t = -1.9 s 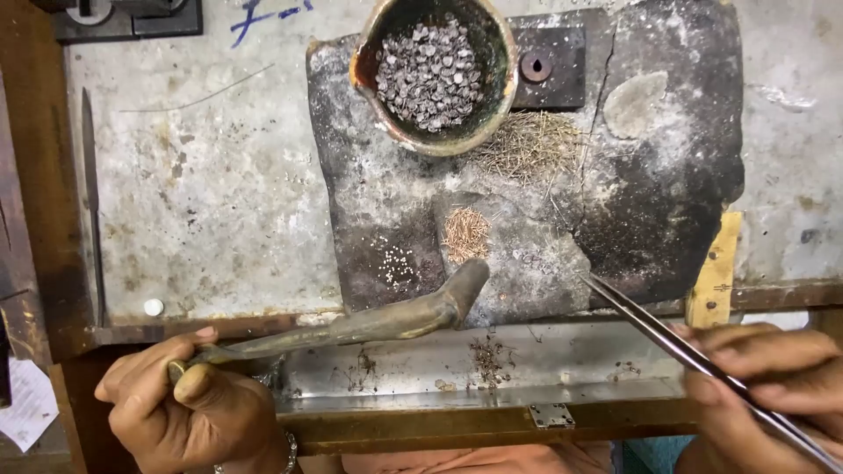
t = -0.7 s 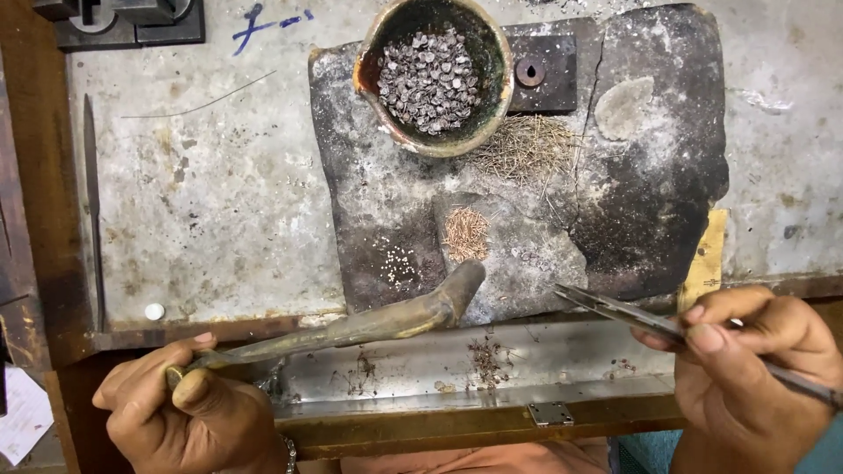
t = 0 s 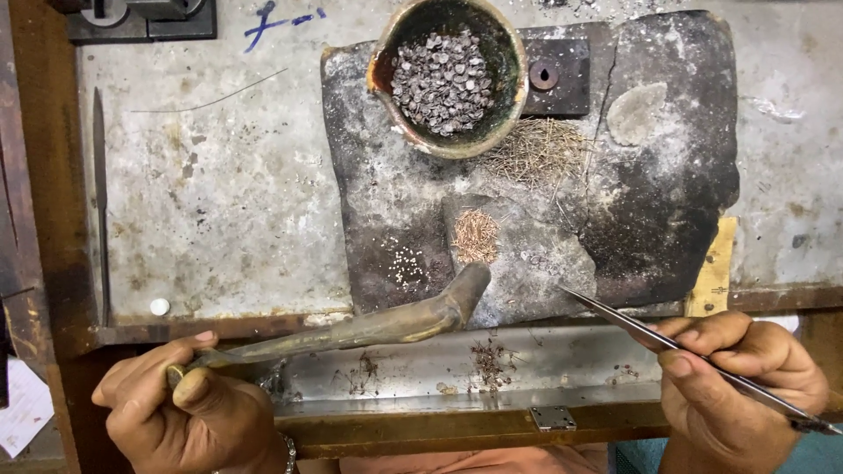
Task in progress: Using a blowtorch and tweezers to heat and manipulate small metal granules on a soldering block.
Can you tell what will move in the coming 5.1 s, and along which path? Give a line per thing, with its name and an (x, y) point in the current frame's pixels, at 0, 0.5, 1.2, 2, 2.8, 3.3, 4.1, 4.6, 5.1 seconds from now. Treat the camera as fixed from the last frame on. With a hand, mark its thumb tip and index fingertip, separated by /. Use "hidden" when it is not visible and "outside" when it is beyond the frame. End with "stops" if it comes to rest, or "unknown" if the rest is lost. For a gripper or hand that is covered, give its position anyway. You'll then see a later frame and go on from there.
brass blowtorch: (345, 334) (345, 330) (346, 334) (351, 348) (361, 348) (367, 344) (368, 339) (374, 337) (365, 339)
long steel tweezers: (701, 361) (677, 315) (678, 335) (643, 366) (642, 364) (642, 361) (645, 358) stops
left hand: (189, 382)/(177, 360) (190, 368)/(175, 361) (187, 377)/(176, 369) (191, 380)/(183, 367) (211, 376)/(202, 360) (220, 368)/(212, 352) (221, 368)/(212, 352) (231, 363)/(224, 347) (219, 365)/(212, 350)
right hand: (676, 365)/(722, 366) (668, 313)/(703, 316) (642, 343)/(696, 334) (627, 376)/(664, 375) (625, 371)/(659, 373) (629, 369)/(662, 367) (630, 366)/(666, 361) (632, 359)/(673, 358) (638, 364)/(685, 370)

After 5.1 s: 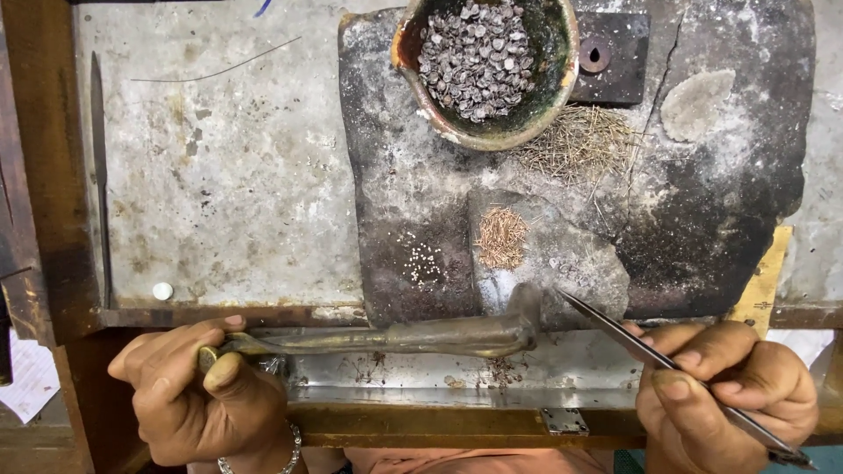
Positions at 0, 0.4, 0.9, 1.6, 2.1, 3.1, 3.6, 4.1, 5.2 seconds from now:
brass blowtorch: (377, 340) (385, 345) (379, 352) (383, 356) (385, 358) (360, 349) (355, 332) (357, 328) (368, 335)
long steel tweezers: (685, 378) (678, 380) (677, 382) (674, 381) (674, 382) (678, 382) (622, 430) (683, 404) (658, 389)
left hand: (222, 366)/(216, 345) (232, 368)/(225, 344) (226, 376)/(216, 350) (225, 376)/(216, 351) (221, 376)/(214, 353) (200, 375)/(184, 356) (196, 363)/(182, 353) (193, 367)/(184, 351) (212, 358)/(199, 348)
right hand: (670, 382)/(726, 395) (659, 384)/(715, 399) (656, 384)/(711, 402) (654, 393)/(711, 402) (656, 392)/(710, 402) (660, 390)/(713, 400) (583, 419)/(624, 436) (661, 417)/(719, 431) (653, 408)/(710, 419)

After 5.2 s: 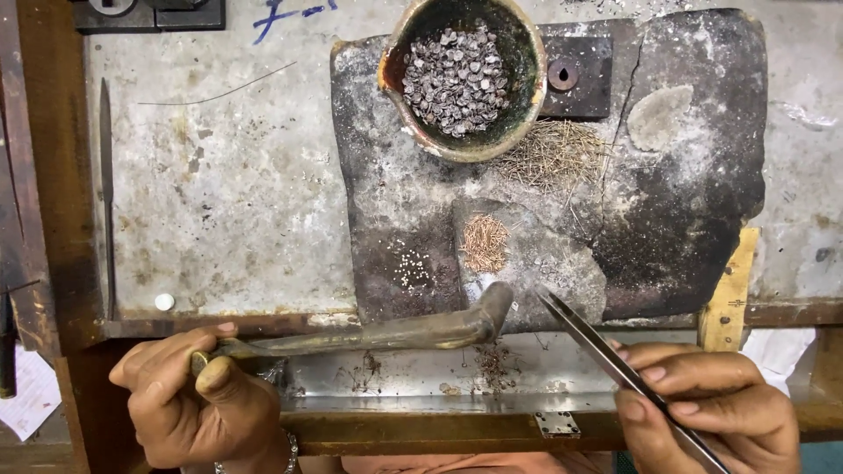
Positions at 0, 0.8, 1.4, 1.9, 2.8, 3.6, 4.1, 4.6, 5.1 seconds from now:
brass blowtorch: (361, 338) (367, 343) (388, 345) (378, 348) (375, 348) (366, 349) (369, 349) stops
long steel tweezers: (635, 383) (628, 383) (634, 386) (629, 382) (618, 380) (589, 384) (585, 386) (581, 386) (576, 390)
left hand: (212, 361)/(199, 353) (223, 362)/(214, 347) (245, 365)/(237, 346) (236, 362)/(225, 348) (231, 363)/(221, 349) (214, 367)/(203, 354) (221, 365)/(211, 350) stops
right hand: (631, 401)/(683, 409) (624, 402)/(673, 411) (632, 400)/(676, 406) (630, 401)/(679, 406) (624, 400)/(672, 414) (600, 405)/(651, 421) (583, 412)/(623, 418) (572, 413)/(623, 418) (574, 424)/(620, 440)

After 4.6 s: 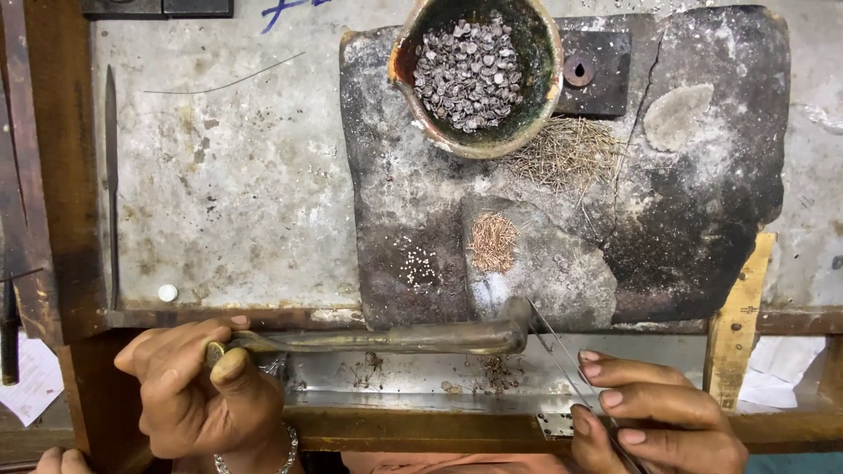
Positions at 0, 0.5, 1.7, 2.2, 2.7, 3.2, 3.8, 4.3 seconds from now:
brass blowtorch: (374, 340) (373, 342) (343, 345) (344, 341) (348, 337) (350, 334) (356, 327) (359, 343)
long steel tweezers: (587, 391) (583, 395) (598, 377) (622, 380) (649, 384) (641, 382) (639, 387) (649, 391)
left hand: (228, 356)/(218, 345) (227, 358)/(219, 344) (170, 373)/(165, 356) (176, 371)/(175, 351) (193, 366)/(182, 347) (194, 361)/(183, 343) (214, 363)/(198, 349) (206, 366)/(197, 350)
right hand: (578, 418)/(631, 425) (580, 430)/(628, 448) (589, 391)/(628, 412) (632, 405)/(681, 431) (649, 401)/(695, 425) (642, 405)/(693, 423) (646, 412)/(688, 438) (636, 399)/(684, 421)

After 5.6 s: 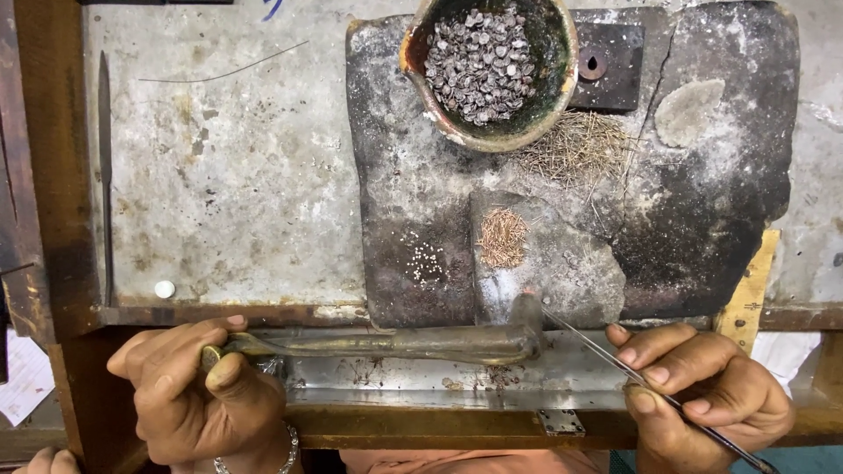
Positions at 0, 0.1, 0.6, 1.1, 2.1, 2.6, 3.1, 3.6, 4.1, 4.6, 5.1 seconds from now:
long steel tweezers: (659, 391) (658, 392) (656, 393) (655, 392) (655, 393) (653, 392) (649, 389) (645, 390) (650, 397) (706, 380) (707, 359)
left hand: (226, 364)/(215, 346) (224, 363)/(218, 345) (225, 363)/(219, 345) (227, 364)/(222, 341) (227, 358)/(222, 344) (226, 362)/(220, 344) (211, 368)/(205, 347) (204, 361)/(200, 347) (208, 367)/(201, 350) (216, 360)/(201, 350) (216, 361)/(198, 343)
right hand: (639, 394)/(687, 412) (640, 396)/(687, 410) (633, 397)/(681, 413) (632, 404)/(682, 414) (635, 402)/(682, 416) (634, 401)/(679, 412) (635, 403)/(678, 413) (634, 400)/(686, 411) (632, 408)/(691, 413) (694, 380)/(744, 388) (690, 352)/(739, 354)

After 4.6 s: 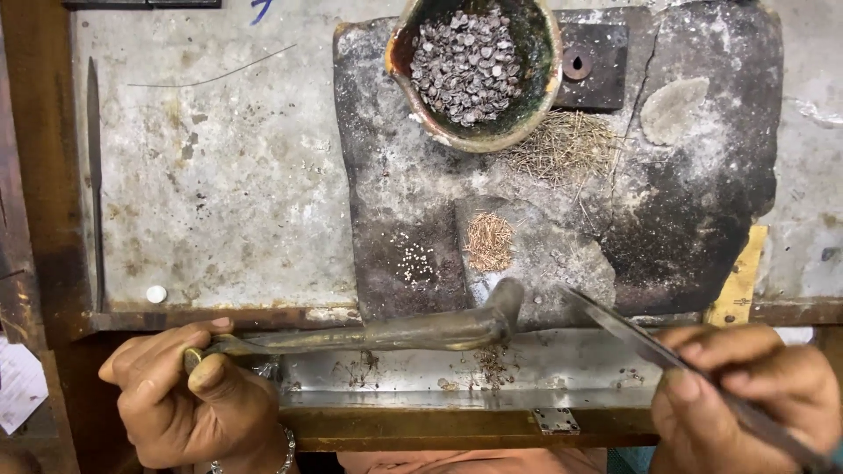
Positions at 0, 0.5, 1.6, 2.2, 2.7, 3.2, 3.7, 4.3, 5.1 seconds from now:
brass blowtorch: (361, 337) (357, 337) (390, 344) (389, 344) (382, 350) (375, 342) (369, 346) (376, 347) (381, 348)
long steel tweezers: (693, 375) (693, 355) (666, 381) (665, 382) (665, 385) (673, 386) (670, 385) (678, 389) (669, 386)
left hand: (204, 364)/(190, 355) (203, 365)/(187, 348) (237, 360)/(230, 342) (237, 360)/(230, 342) (229, 372)/(222, 348) (227, 367)/(220, 350) (218, 382)/(211, 359) (222, 376)/(216, 357) (230, 368)/(221, 349)
right hand: (681, 375)/(729, 383) (677, 348)/(724, 348) (651, 380)/(707, 403) (649, 382)/(707, 404) (650, 390)/(708, 412) (654, 387)/(709, 409) (655, 390)/(715, 411) (660, 394)/(710, 416) (655, 396)/(703, 412)

